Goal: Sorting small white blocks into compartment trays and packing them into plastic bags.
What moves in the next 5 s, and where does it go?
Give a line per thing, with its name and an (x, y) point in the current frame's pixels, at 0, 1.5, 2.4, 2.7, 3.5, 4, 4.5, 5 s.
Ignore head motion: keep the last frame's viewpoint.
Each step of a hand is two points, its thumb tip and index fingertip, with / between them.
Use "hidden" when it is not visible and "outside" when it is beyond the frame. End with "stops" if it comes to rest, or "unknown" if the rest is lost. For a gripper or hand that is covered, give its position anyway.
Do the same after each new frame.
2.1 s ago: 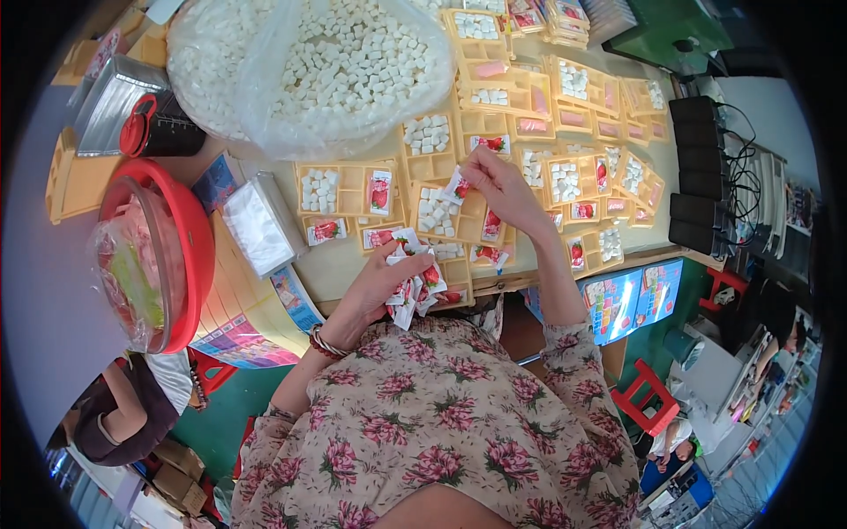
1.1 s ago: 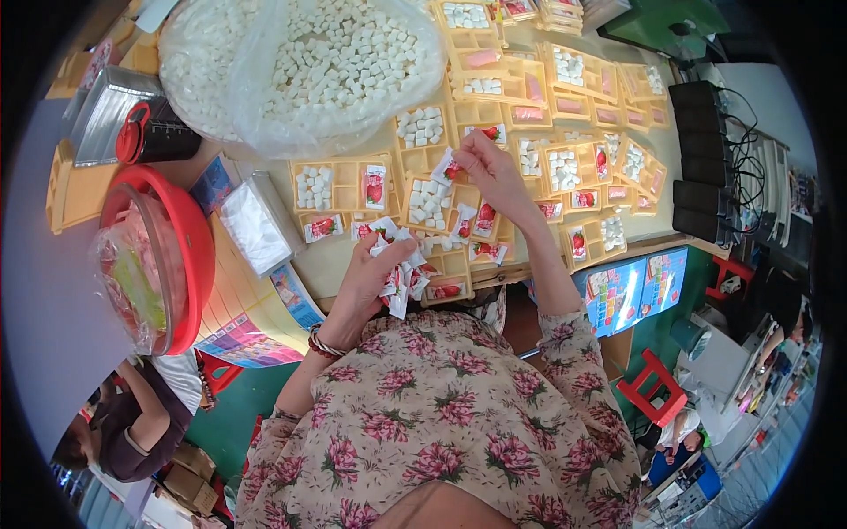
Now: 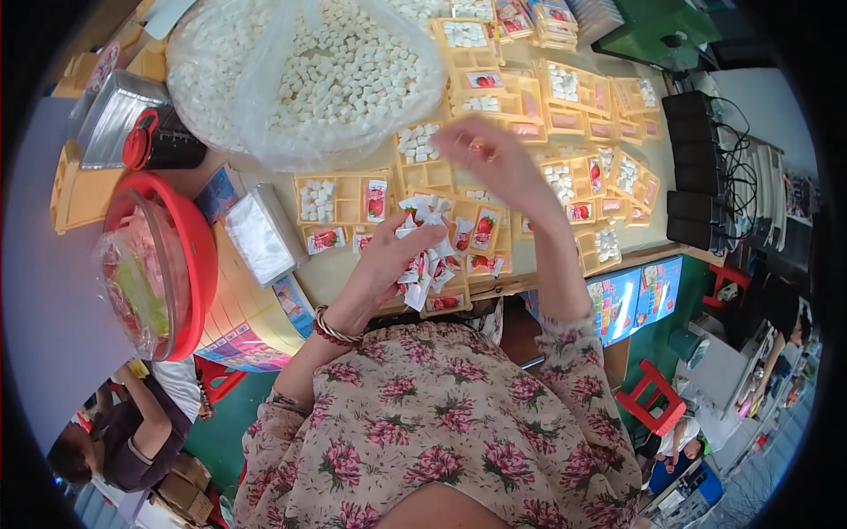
bunch of strawberry sachets: (425, 251) (482, 235) (480, 257) (479, 245) (488, 204) (493, 208) (495, 207) (511, 206)
strawberry sachet: (479, 149) (528, 100) stops
strawberry sachet: hidden (524, 182) (518, 141) (517, 132) (527, 133) stops
left hand: (440, 230)/(439, 222) (503, 206)/(501, 202) (504, 225)/(503, 222) (499, 211)/(500, 207) (507, 166)/(509, 166) (513, 174)/(518, 169) (516, 174)/(513, 153) (532, 174)/(535, 164)
right hand: (442, 152)/(446, 146) (532, 167)/(533, 170) (553, 136)/(556, 130) (521, 142)/(521, 136) (602, 91)/(597, 96) (600, 89)/(606, 95) (582, 93)/(578, 92) (563, 142)/(562, 137)

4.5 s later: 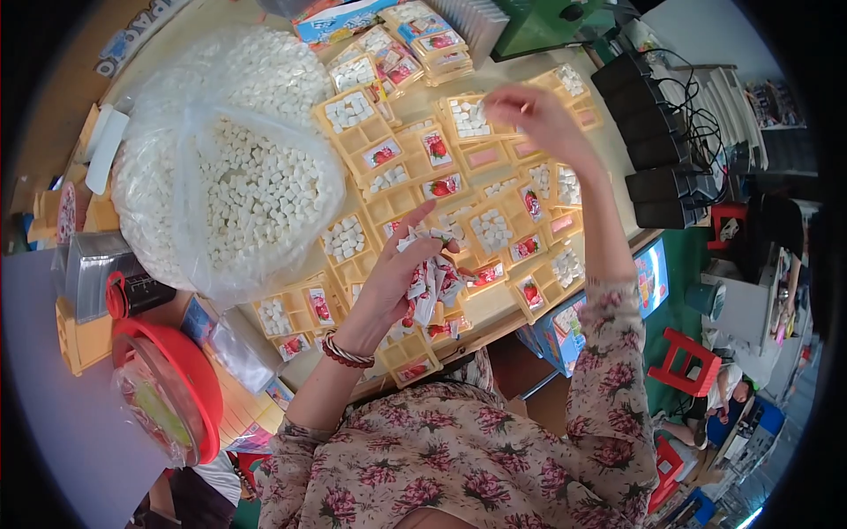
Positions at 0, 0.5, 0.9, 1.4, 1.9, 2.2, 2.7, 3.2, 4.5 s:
bunch of strawberry sachets: (429, 278) (446, 270) (437, 273) (454, 290) (444, 263) (428, 258) (424, 243) (426, 257) (402, 297)
strawberry sachet: hidden (479, 193) (487, 154) stops
strawberry sachet: hidden hidden hidden hidden hidden hidden (457, 239) (569, 132) (567, 132)
left hand: (437, 241)/(437, 212) (455, 233)/(463, 214) (444, 238)/(453, 222) (468, 257)/(461, 220) (452, 226)/(469, 216) (433, 216)/(451, 210) (424, 204)/(440, 197) (425, 216)/(441, 197) (400, 257)/(415, 236)
right hand: (488, 118)/(487, 116) (487, 178)/(485, 172) (499, 146)/(497, 140) (455, 236)/(450, 237) (555, 145)/(553, 146) (555, 138)/(558, 137) (482, 236)/(480, 226) (576, 124)/(575, 120) (445, 202)/(457, 195)

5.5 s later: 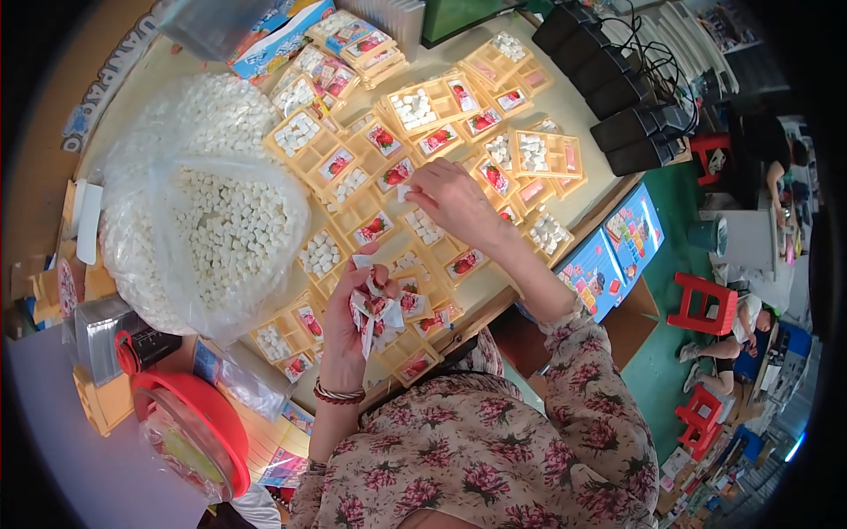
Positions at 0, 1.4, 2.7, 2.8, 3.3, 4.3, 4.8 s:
bunch of strawberry sachets: (375, 308) (373, 271) (402, 270) (401, 261) (420, 251) (424, 275) (425, 290)
strawberry sachet: (405, 193) (482, 74) (483, 67) stops
strawberry sachet: hidden hidden hidden (421, 254) (510, 151) hidden hidden
left hand: (364, 269)/(375, 248) (356, 235)/(375, 208) (386, 227)/(395, 202) (387, 224)/(393, 205) (406, 212)/(414, 198) (413, 234)/(426, 220) (418, 252)/(435, 239)
right hand: (412, 198)/(421, 191) (469, 82)/(474, 74) (498, 205)/(501, 201) (427, 265)/(431, 261) (529, 138)/(529, 146) (447, 268)/(438, 246) (517, 224)/(513, 220)

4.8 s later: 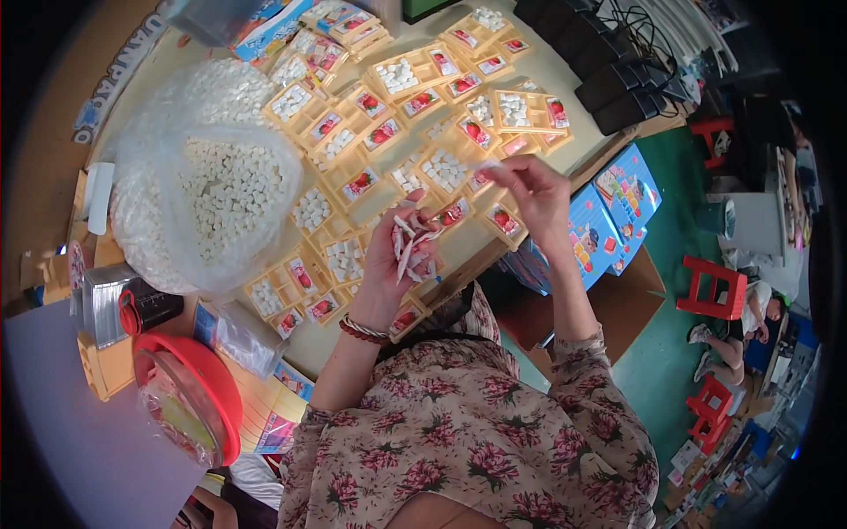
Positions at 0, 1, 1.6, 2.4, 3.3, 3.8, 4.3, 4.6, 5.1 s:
bunch of strawberry sachets: (412, 243) (422, 245) (428, 252) (349, 283) (261, 387) (180, 397) (217, 417) (272, 442) (256, 456)
translucent bowl of pink packets and green spoons: (177, 406) (177, 406) (177, 406) (177, 406) (177, 406) (177, 406) (177, 406) (181, 413) (164, 416)
strawberry sachet: hidden hidden (549, 154) (552, 134) hidden hidden hidden hidden hidden
left hand: (403, 205)/(421, 195) (416, 210)/(424, 200) (426, 215)/(437, 205) (336, 244)/(353, 225) (233, 373)/(237, 353) (160, 397)/(159, 387) (192, 409)/(191, 390) (247, 427)/(247, 411) (236, 457)/(228, 448)
right hand: (498, 174)/(495, 171) (454, 224)/(451, 214) (558, 150)/(556, 151) (562, 123)/(567, 126) (365, 343)/(358, 341) (368, 332)/(363, 328) (299, 352)/(290, 340) (177, 373)/(184, 360) (160, 370)/(153, 361)

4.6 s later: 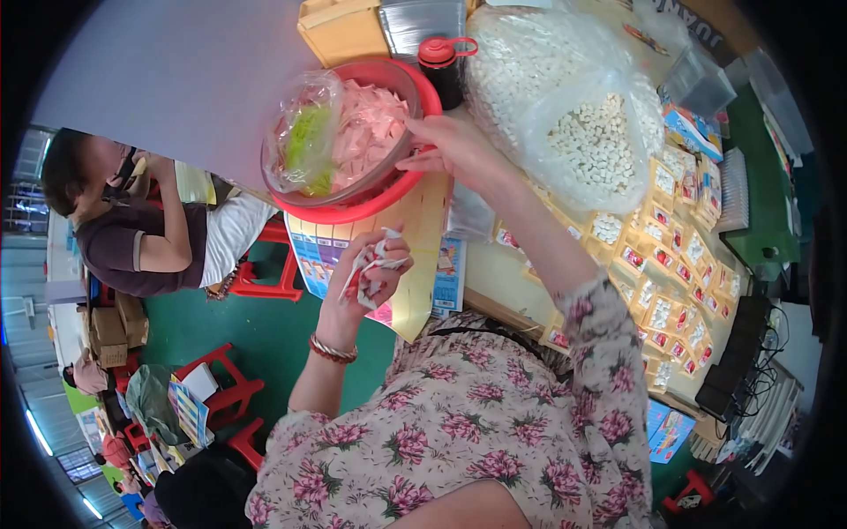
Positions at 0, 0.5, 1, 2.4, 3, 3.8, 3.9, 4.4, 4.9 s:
bunch of strawberry sachets: (375, 268) (313, 248) hidden hidden hidden hidden hidden hidden hidden
translucent bowl of pink packets and green spoons: (339, 134) (319, 109) (295, 82) (301, 103) (344, 131) stops
yellow compartment tray with white blocks: (604, 289) (604, 289) (604, 289) (604, 289) (604, 289) (604, 289) (604, 289) (607, 298) (606, 317)
strawberry sachet: hidden hidden hidden hidden hidden (561, 254) (565, 257) (595, 246) (612, 269)
left hand: (380, 232)/(401, 226) (297, 222)/(304, 208) (304, 150)/(312, 141) (292, 184)/(266, 183) (355, 255)/(370, 243) (580, 240)/(585, 235) (583, 240)/(588, 234) (608, 232)/(620, 226) (611, 271)/(624, 275)
right hand: (410, 121)/(409, 125) (395, 97)/(392, 84) (379, 56)/(374, 47) (368, 116)/(375, 88) (392, 159)/(397, 137) (619, 315)/(619, 321) (616, 314)/(616, 320) (615, 320)/(616, 326) (619, 337)/(622, 343)

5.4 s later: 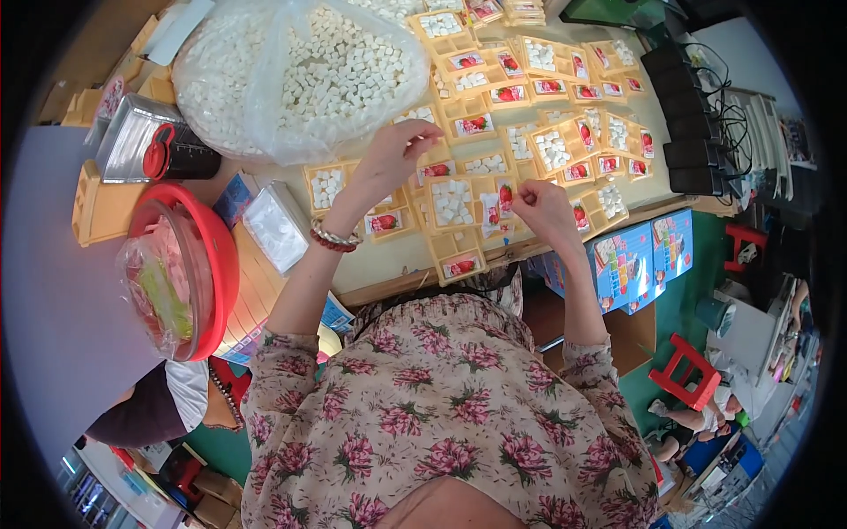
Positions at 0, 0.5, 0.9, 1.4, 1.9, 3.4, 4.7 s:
yellow compartment tray with white blocks: (472, 201) (459, 181) stops
left hand: (427, 143)/(438, 134) (362, 193)/(371, 180) (423, 253)/(431, 235) (453, 247)/(455, 238) (454, 239)/(452, 232) (409, 261)/(409, 251) (465, 209)/(466, 197)
right hand: (514, 203)/(523, 205) (501, 185)/(509, 187) (497, 186)/(507, 188) (487, 221)/(491, 214) (481, 233)/(483, 229) (478, 212)/(457, 152) (481, 209)/(474, 151)

